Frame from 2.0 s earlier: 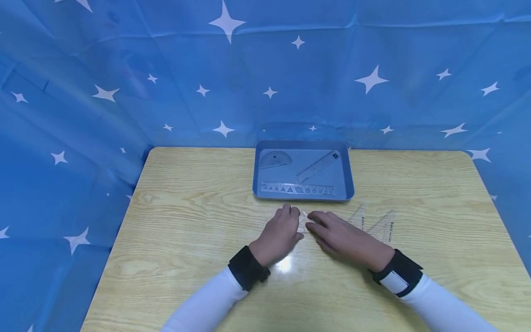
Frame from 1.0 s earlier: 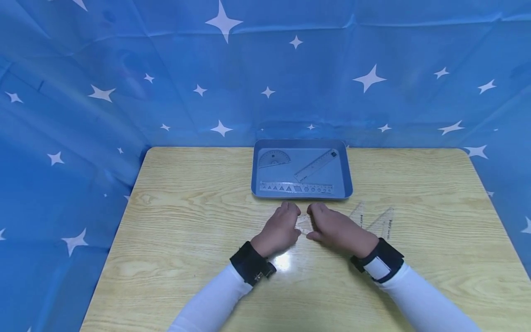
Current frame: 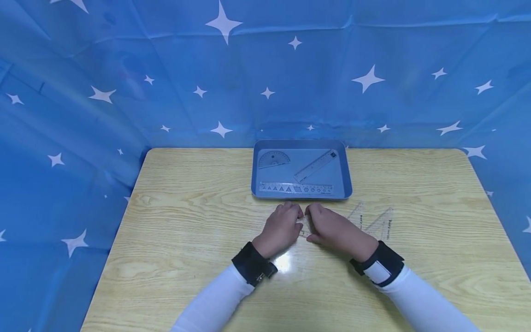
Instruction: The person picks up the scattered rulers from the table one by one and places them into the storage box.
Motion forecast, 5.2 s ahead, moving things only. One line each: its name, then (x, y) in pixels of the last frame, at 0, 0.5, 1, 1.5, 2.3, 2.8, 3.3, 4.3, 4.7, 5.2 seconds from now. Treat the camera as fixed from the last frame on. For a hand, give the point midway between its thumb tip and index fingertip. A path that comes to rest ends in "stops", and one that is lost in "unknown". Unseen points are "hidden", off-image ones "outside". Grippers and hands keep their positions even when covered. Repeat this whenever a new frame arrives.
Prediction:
small clear triangle ruler: (302, 226) (298, 222) (292, 197) (288, 184) (282, 167) (282, 157) (280, 158) (278, 160) stops
left hand: (299, 221) (294, 216) (290, 197) (287, 185) (280, 164) (278, 158) (274, 156) (276, 160) (278, 157) (280, 168)
right hand: (306, 224) (309, 214) (304, 199) (299, 180) (288, 159) (292, 152) (312, 168) (357, 207) (352, 214) (350, 217)

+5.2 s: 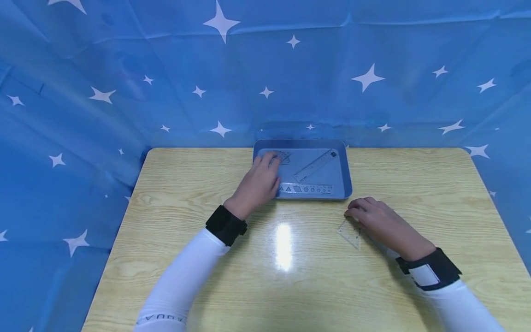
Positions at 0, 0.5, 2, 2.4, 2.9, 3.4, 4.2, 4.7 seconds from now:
clear 30-60 triangle ruler: (352, 230) (346, 229) (310, 229) (311, 228) (312, 227) (311, 227) (310, 225) (305, 212)
left hand: (279, 168) (289, 199) (303, 230) (302, 231) (301, 230) (300, 225) (302, 215) (296, 203)
right hand: (350, 217) (348, 221) (320, 226) (320, 226) (320, 225) (320, 224) (319, 224) (316, 211)

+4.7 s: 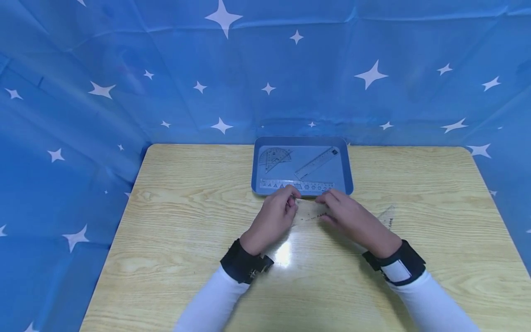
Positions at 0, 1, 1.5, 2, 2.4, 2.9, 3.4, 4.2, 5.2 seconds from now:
clear 30-60 triangle ruler: (307, 210) (295, 178) (291, 166) (288, 157) (287, 154) (285, 156) (284, 156) stops
left hand: (296, 201) (289, 179) (285, 168) (282, 157) (277, 155) (275, 156) (277, 157) (280, 159) (311, 179)
right hand: (317, 209) (302, 177) (295, 167) (293, 157) (302, 153) (319, 151) (339, 158) (351, 169) (365, 192)

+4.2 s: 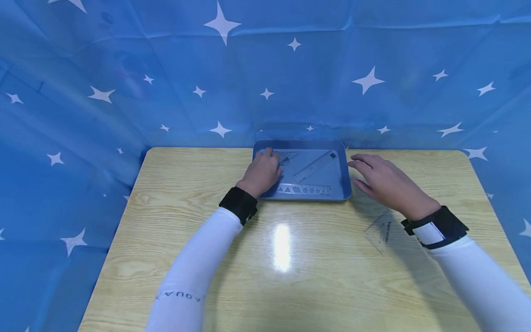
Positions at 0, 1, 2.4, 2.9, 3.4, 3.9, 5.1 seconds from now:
clear triangle ruler with black lettering: (380, 231) (380, 231) (365, 233) (358, 231) (357, 230) (357, 230) (351, 230)
left hand: (279, 162) (309, 182) (334, 229) (343, 232) (343, 226) (343, 226) (344, 217)
right hand: (348, 173) (363, 195) (364, 226) (357, 225) (356, 226) (354, 225) (349, 223)

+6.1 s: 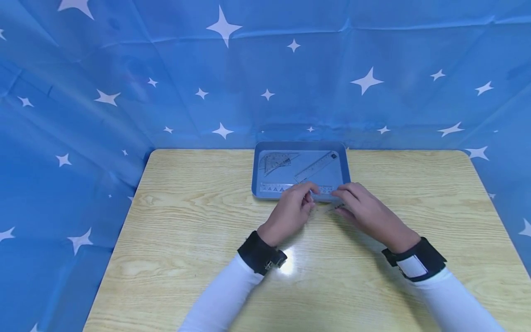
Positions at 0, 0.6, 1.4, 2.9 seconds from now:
clear triangle ruler with black lettering: (324, 206) (304, 189) (291, 171) (287, 163)
left hand: (315, 198) (296, 187) (286, 171) (279, 164)
right hand: (332, 203) (313, 187) (302, 171) (303, 158)

